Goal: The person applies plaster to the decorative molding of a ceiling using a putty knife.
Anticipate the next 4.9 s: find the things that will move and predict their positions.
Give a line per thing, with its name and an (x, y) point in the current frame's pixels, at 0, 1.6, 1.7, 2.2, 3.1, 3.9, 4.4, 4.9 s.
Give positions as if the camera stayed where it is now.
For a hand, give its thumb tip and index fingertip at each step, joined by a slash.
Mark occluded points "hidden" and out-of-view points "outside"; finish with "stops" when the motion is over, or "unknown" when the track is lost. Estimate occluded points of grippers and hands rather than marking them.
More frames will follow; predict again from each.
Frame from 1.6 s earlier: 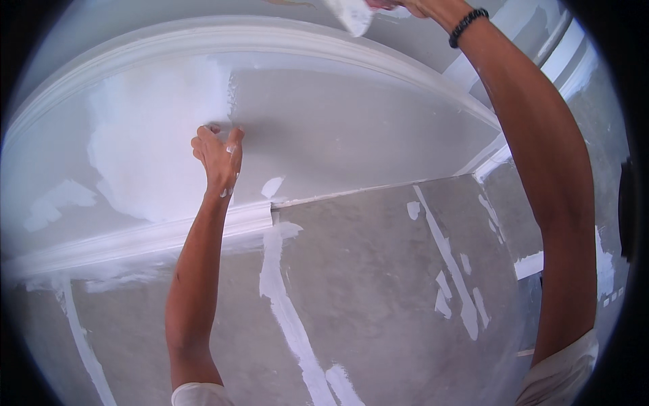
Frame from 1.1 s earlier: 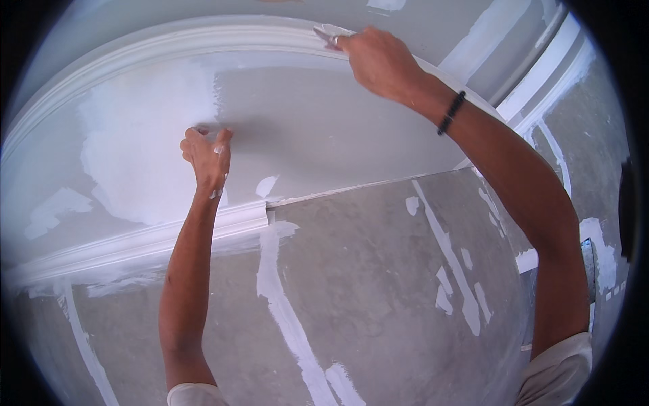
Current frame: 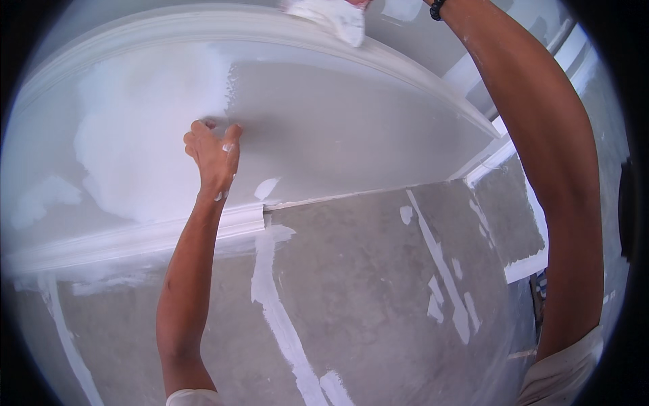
red-handled putty knife: (333, 12) (408, 52) (395, 41) (339, 12) (422, 58) outside outside (273, 35)
right hand: outside (396, 24)/(412, 46) (379, 14)/(398, 34) outside (406, 27)/(417, 42) outside outside (309, 40)/(296, 32)

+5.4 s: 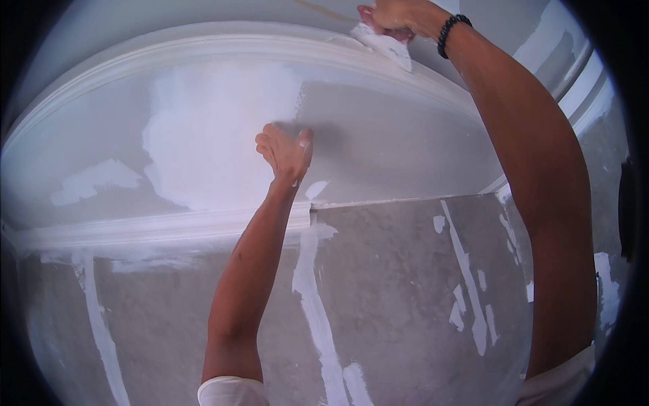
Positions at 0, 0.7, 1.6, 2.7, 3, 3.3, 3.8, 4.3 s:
red-handled putty knife: (384, 40) (341, 9) (358, 31) (379, 28) (397, 44) (326, 25) outside (257, 38)
right hand: (375, 18)/(394, 29) (351, 13)/(349, 12) outside/(366, 17) (396, 36)/(387, 29) (389, 20)/(396, 31) (314, 1)/(329, 6) outside (302, 37)/(280, 37)

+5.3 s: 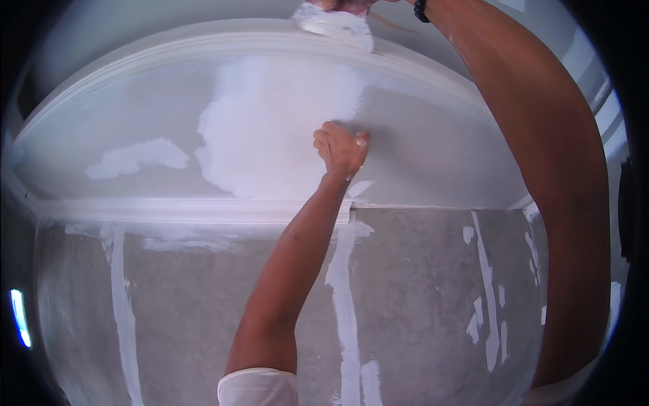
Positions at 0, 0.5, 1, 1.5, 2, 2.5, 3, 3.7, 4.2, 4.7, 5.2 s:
red-handled putty knife: (336, 20) (369, 17) (392, 41) (425, 50) (373, 29) (454, 51) (387, 34) (453, 70) (296, 15) (315, 10) (345, 9)
right hand: (327, 10)/outside (375, 6)/(382, 14) (408, 41)/(402, 34) (412, 28)/(427, 41) (377, 20)/(383, 16) (442, 24)/(452, 36) outside/(392, 17) (438, 38)/(450, 55) outside outside/(325, 1) (361, 5)/(368, 18)

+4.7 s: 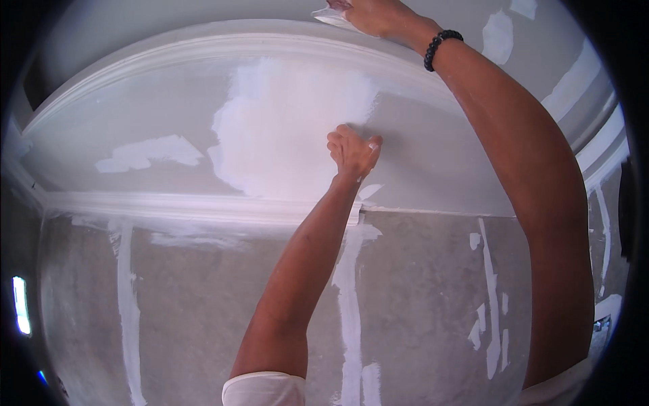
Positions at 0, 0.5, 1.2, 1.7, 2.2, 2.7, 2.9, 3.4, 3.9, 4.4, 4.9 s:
red-handled putty knife: (334, 14) (364, 15) (347, 22) (379, 8) (452, 68) (328, 19) (297, 15) (465, 57) (377, 29) outside (498, 73)
right hand: (341, 4)/(344, 6) (379, 11)/(386, 24) outside/(365, 11) outside (428, 31)/(449, 53) outside/(329, 3) outside (446, 20)/(463, 41) outside/(380, 17) outside (488, 40)/(500, 61)

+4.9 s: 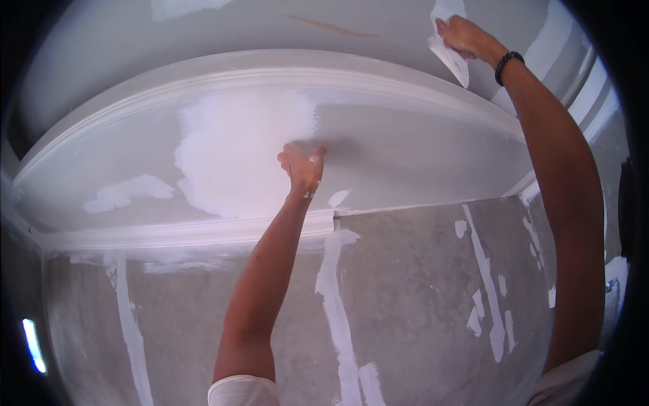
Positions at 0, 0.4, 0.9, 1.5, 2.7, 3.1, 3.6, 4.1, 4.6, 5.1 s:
red-handled putty knife: (449, 56) (428, 71) (379, 26) (380, 76) (385, 61) (439, 70) (376, 57) (443, 54) (453, 83) (352, 46)
right hand: (434, 23)/(450, 43) (413, 46)/(426, 60) (354, 7)/(373, 25) (405, 82)/(396, 73) (399, 59)/(390, 58) (430, 42)/(446, 61) (364, 37)/(383, 45) (437, 28)/(449, 45) (435, 57)/(448, 72) (343, 4)/(368, 35)

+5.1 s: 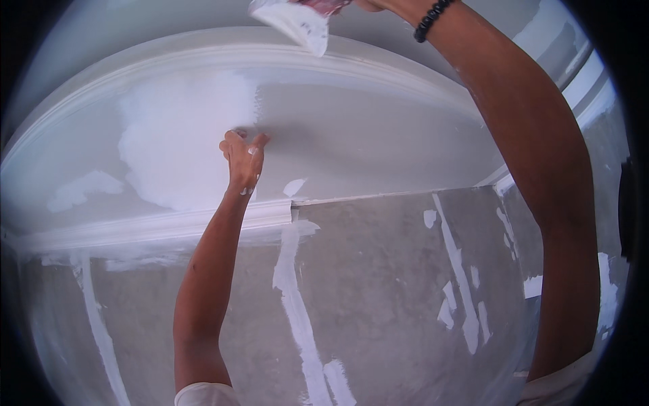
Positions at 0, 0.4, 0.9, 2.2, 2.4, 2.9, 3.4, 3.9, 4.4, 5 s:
red-handled putty knife: (299, 17) (461, 56) (451, 67) (451, 57) (451, 55) (419, 66) (471, 77) (441, 73) (435, 60) (454, 79)
left hand: (266, 137)/(241, 137) (266, 140)/(240, 137) (265, 137)/(238, 137) (268, 140)/(245, 135) (257, 139)/(234, 136) (254, 139)/(235, 135) (252, 136)/(239, 135) (247, 133)/(236, 134) (255, 132)/(245, 135) (256, 138)/(235, 138)
right hand: outside/(319, 4) (465, 46)/(464, 52) (461, 60)/(461, 63) outside (462, 35)/(460, 47) (433, 69)/(427, 63) (476, 80)/(477, 75) (433, 50)/(452, 68) (432, 28)/(438, 39) (442, 51)/(456, 71)

